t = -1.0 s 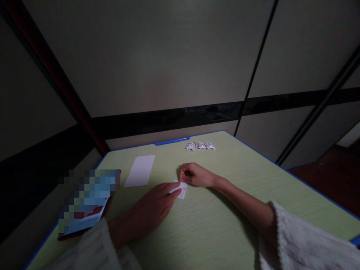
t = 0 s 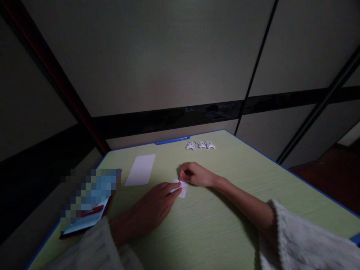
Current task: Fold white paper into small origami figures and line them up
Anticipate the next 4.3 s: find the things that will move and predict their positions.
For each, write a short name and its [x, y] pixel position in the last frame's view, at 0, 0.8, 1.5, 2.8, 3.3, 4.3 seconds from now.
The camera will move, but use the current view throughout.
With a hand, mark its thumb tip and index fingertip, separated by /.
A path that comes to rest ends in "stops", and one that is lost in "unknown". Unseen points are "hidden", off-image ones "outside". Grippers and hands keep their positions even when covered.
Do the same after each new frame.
right hand: [183, 178]/[182, 182] [184, 178]/[181, 182] [185, 179]/[182, 182] [180, 178]/[185, 175] [181, 180]/[184, 174] [182, 187]/[184, 182]

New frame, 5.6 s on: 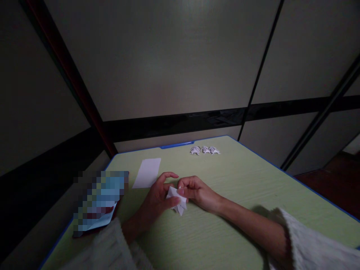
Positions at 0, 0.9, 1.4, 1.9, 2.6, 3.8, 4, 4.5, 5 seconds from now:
folded white origami paper: [177, 200] [174, 192] [174, 189] [173, 186] [176, 189] [175, 191] stops
left hand: [183, 199]/[177, 179] [179, 189]/[169, 176] [176, 187]/[167, 175] [175, 185]/[167, 177] [177, 187]/[178, 189] [179, 190]/[176, 198] stops
right hand: [177, 192]/[183, 196] [176, 189]/[184, 192] [176, 187]/[182, 188] [176, 192]/[179, 179] [181, 186]/[180, 186] [176, 187]/[178, 187] [177, 186]/[178, 187] [176, 186]/[182, 185] [176, 182]/[181, 185]

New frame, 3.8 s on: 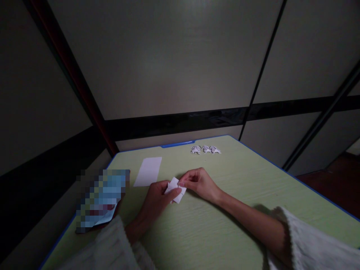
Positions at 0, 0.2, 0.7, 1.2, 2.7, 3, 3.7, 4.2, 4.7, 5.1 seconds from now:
left hand: [180, 188]/[176, 196] [180, 187]/[176, 197] [178, 187]/[174, 197] [179, 187]/[176, 197] [180, 189]/[180, 197] [179, 192]/[181, 198] [178, 190]/[178, 196] [177, 191]/[180, 193] [175, 183]/[177, 186] [179, 185]/[179, 185]
right hand: [177, 185]/[179, 186] [177, 184]/[179, 186] [176, 184]/[182, 184] [177, 180]/[182, 183] [178, 188]/[187, 192] [178, 190]/[186, 193] [179, 185]/[186, 189] [178, 185]/[185, 190] [177, 187]/[181, 180] [177, 184]/[181, 182]

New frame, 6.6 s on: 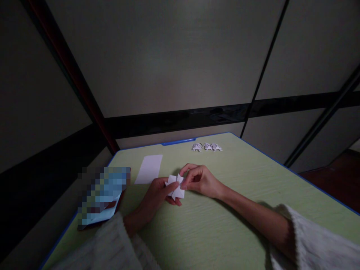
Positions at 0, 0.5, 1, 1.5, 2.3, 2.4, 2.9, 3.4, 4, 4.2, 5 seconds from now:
left hand: [181, 183]/[182, 190] [178, 180]/[180, 183] [176, 176]/[180, 178] [176, 176]/[180, 178] [180, 183]/[182, 184] [178, 182]/[181, 183] [180, 182]/[182, 186] [180, 182]/[181, 187] [183, 185]/[181, 189] [182, 183]/[183, 187] [179, 186]/[183, 189]
right hand: [181, 189]/[184, 189] [179, 184]/[185, 179] [181, 176]/[185, 180] [185, 179]/[187, 182] [184, 182]/[187, 184] [184, 182]/[187, 184] [184, 183]/[186, 185] [181, 181]/[185, 184] [178, 183]/[186, 189] [179, 181]/[188, 188] [180, 186]/[187, 189]

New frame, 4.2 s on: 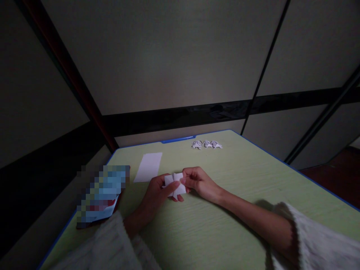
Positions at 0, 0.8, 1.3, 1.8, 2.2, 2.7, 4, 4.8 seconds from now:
folded white origami paper: [175, 184] [175, 187] [176, 181] [177, 186] [177, 191] [182, 196] [181, 181] [181, 181]
left hand: [181, 181]/[182, 186] [178, 184]/[182, 187] [177, 181]/[181, 183] [182, 186]/[184, 188] [182, 191]/[183, 196] [187, 197]/[187, 200] [180, 179]/[173, 191] [179, 177]/[174, 190]
right hand: [178, 180]/[187, 186] [179, 184]/[186, 188] [180, 177]/[186, 183] [179, 186]/[186, 190] [179, 191]/[187, 195] [180, 185]/[186, 194] [176, 194]/[176, 192] [178, 185]/[178, 188]

